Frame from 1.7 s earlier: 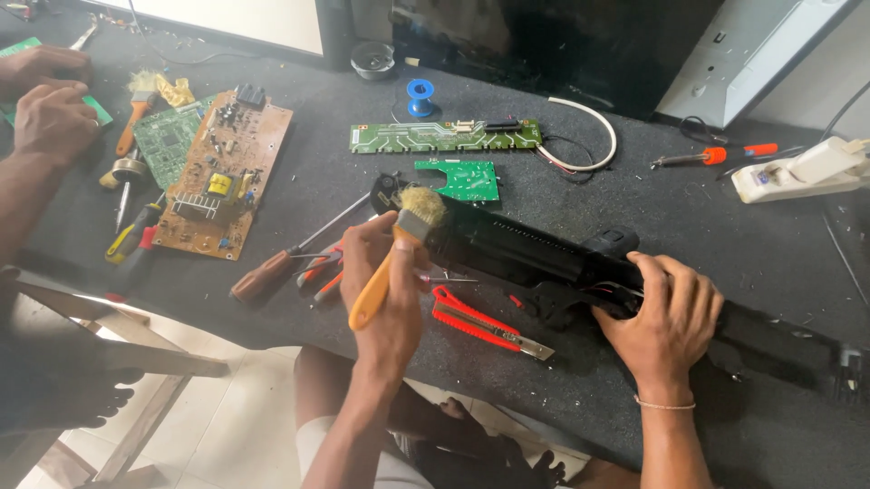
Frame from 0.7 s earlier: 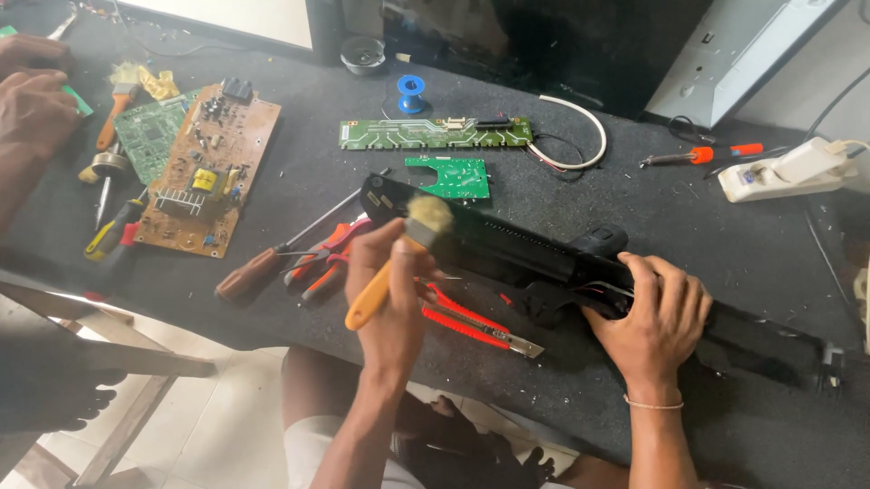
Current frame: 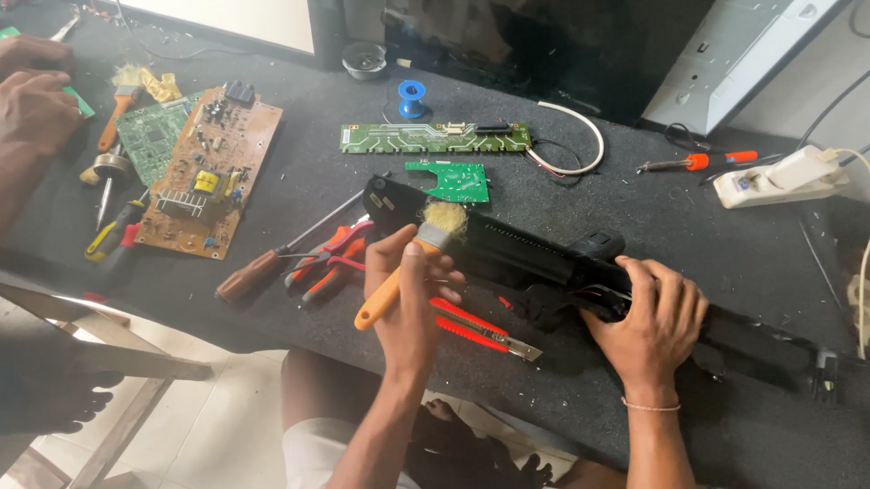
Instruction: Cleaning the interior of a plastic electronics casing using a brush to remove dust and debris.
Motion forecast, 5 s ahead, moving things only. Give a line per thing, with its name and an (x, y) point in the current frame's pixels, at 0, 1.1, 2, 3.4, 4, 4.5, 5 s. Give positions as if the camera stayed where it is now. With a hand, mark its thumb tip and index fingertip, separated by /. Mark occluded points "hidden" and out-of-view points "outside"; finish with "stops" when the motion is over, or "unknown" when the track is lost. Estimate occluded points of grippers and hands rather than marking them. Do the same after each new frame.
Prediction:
orange-handled paint brush: (408, 269) (460, 286) (415, 280) (492, 295) (546, 304) (466, 313) (477, 295)
left hand: (421, 250)/(421, 234) (473, 268)/(472, 249) (430, 262)/(431, 252) (500, 282)/(513, 255) (556, 289)/(570, 283) (489, 283)/(483, 296) (498, 264)/(486, 288)

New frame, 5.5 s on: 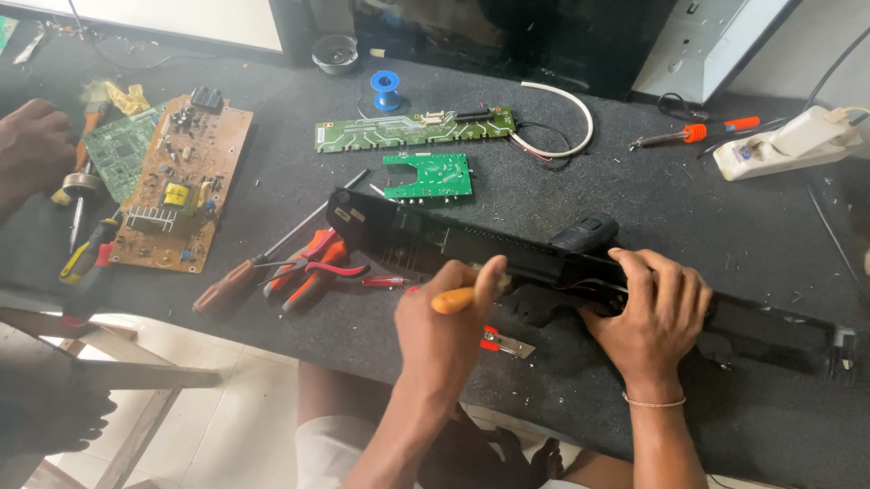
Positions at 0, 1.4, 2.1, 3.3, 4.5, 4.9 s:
orange-handled paint brush: (469, 295) (440, 285) (452, 305) (410, 334) (436, 385) (453, 406)
left hand: (488, 262)/(467, 289) (472, 255)/(444, 293) (485, 271)/(474, 306) (435, 310)/(430, 337) (457, 357)/(459, 391) (484, 389)/(471, 420)
right hand: (566, 278)/(617, 252) (565, 288)/(620, 255) (566, 276)/(619, 254) (565, 292)/(621, 253) (566, 295)/(620, 249) (577, 291)/(614, 230)

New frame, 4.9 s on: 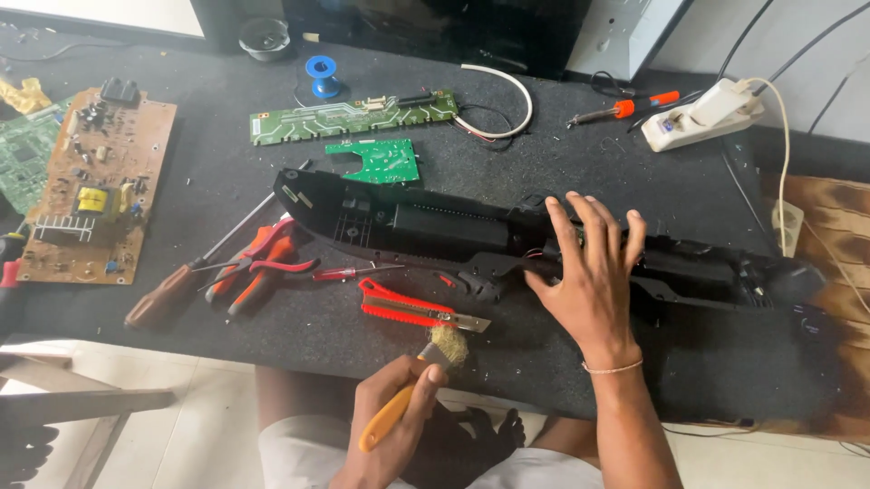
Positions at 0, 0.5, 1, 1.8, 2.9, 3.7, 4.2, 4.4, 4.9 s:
orange-handled paint brush: (411, 390) (499, 372) (706, 270) (582, 246) (584, 244) (579, 226) (599, 225) (590, 233) (601, 237)
long black plastic casing: (537, 244) (557, 244) (557, 244) (538, 236) (538, 238) (541, 240) (539, 239) (534, 239) (531, 239)
left hand: (440, 369)/(430, 401) (536, 358)/(532, 357) (470, 239)/(477, 218) (497, 213)/(450, 202) (526, 214)/(510, 216) (560, 180)/(515, 205) (568, 187)/(517, 226) stops
right hand: (522, 266)/(550, 202) (526, 358)/(520, 325) (633, 273)/(660, 253) (558, 240)/(558, 233) (564, 242)/(565, 235) (557, 229)/(555, 223) (569, 230)/(568, 219) (563, 236)/(570, 223) (568, 238)/(576, 229)

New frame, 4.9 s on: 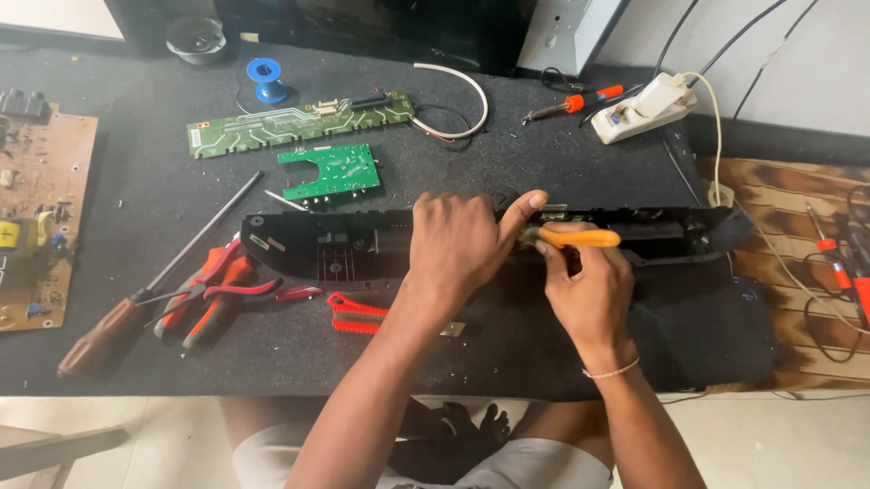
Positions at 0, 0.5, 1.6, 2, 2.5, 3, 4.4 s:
orange-handled paint brush: (568, 238) (565, 251) (602, 226) (648, 274) (611, 307) (592, 295) (627, 232)
left hand: (541, 197)/(482, 233) (540, 202)/(480, 236) (535, 202)/(475, 234) (521, 204)/(476, 237) (523, 207)/(474, 239) (526, 209)/(475, 229) (528, 211)/(478, 229)
right hand: (538, 241)/(545, 232) (532, 254)/(537, 245) (541, 234)/(549, 222) (616, 267)/(619, 258) (576, 292)/(580, 282) (569, 274)/(578, 264) (601, 223)/(603, 216)

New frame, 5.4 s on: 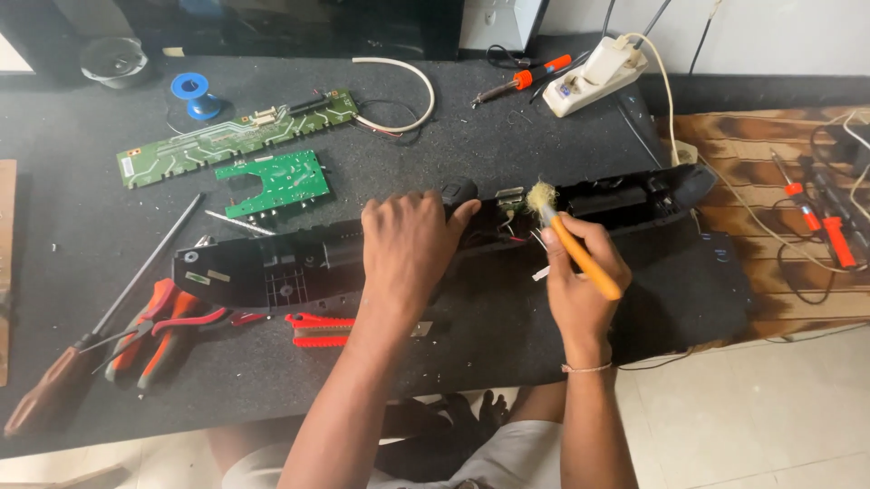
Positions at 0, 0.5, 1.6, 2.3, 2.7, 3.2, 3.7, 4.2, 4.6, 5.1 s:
orange-handled paint brush: (574, 244) (604, 225) (636, 206) (645, 211) (645, 215) (666, 240) (677, 244) (685, 258) (616, 274) (647, 243)
long black plastic casing: (455, 235) (461, 232) (459, 236) (458, 235) (457, 233) (458, 234) (457, 234) (458, 235) (454, 262) (444, 262)
left hand: (477, 207)/(428, 219) (478, 207)/(429, 219) (478, 205)/(430, 219) (477, 207)/(429, 221) (478, 206)/(430, 219) (478, 205)/(431, 220) (479, 207)/(433, 226) (482, 209)/(433, 220) (487, 240)/(438, 246) (478, 232)/(431, 241)
right hand: (546, 224)/(559, 216) (571, 213)/(581, 205) (600, 203)/(597, 209) (594, 208)/(593, 208) (612, 205)/(623, 197) (634, 225)/(648, 214) (648, 231)/(658, 225) (656, 245)/(671, 239) (604, 258)/(615, 250) (622, 234)/(628, 228)

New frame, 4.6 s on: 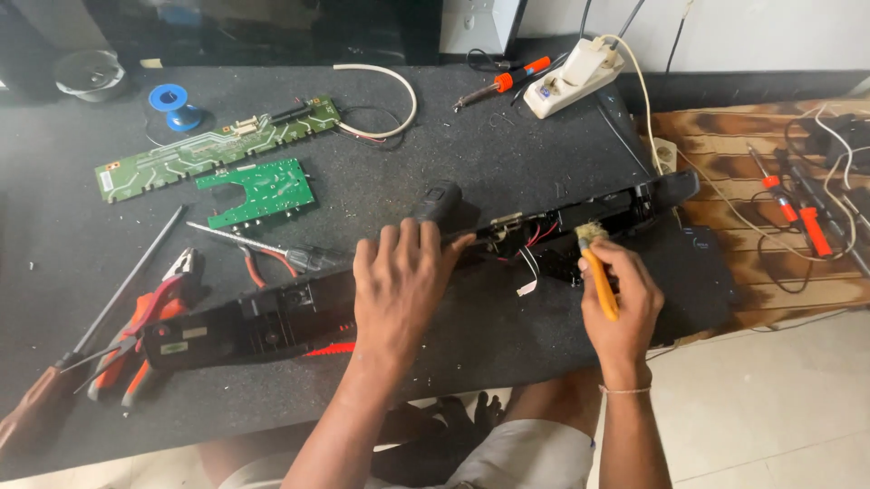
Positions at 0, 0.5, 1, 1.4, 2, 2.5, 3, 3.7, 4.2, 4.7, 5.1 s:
orange-handled paint brush: (598, 272) (627, 241) (630, 231) (638, 229) (619, 247) (616, 251) (666, 249) (609, 261) (628, 246) (660, 235) (625, 256)
right hand: (586, 256)/(595, 249) (603, 232)/(608, 226) (607, 229)/(610, 225) (619, 224)/(619, 220) (604, 244)/(603, 235) (590, 243)/(595, 239) (648, 238)/(654, 232) (598, 245)/(601, 244) (609, 234)/(612, 230) (638, 231)/(645, 224) (606, 241)/(611, 239)

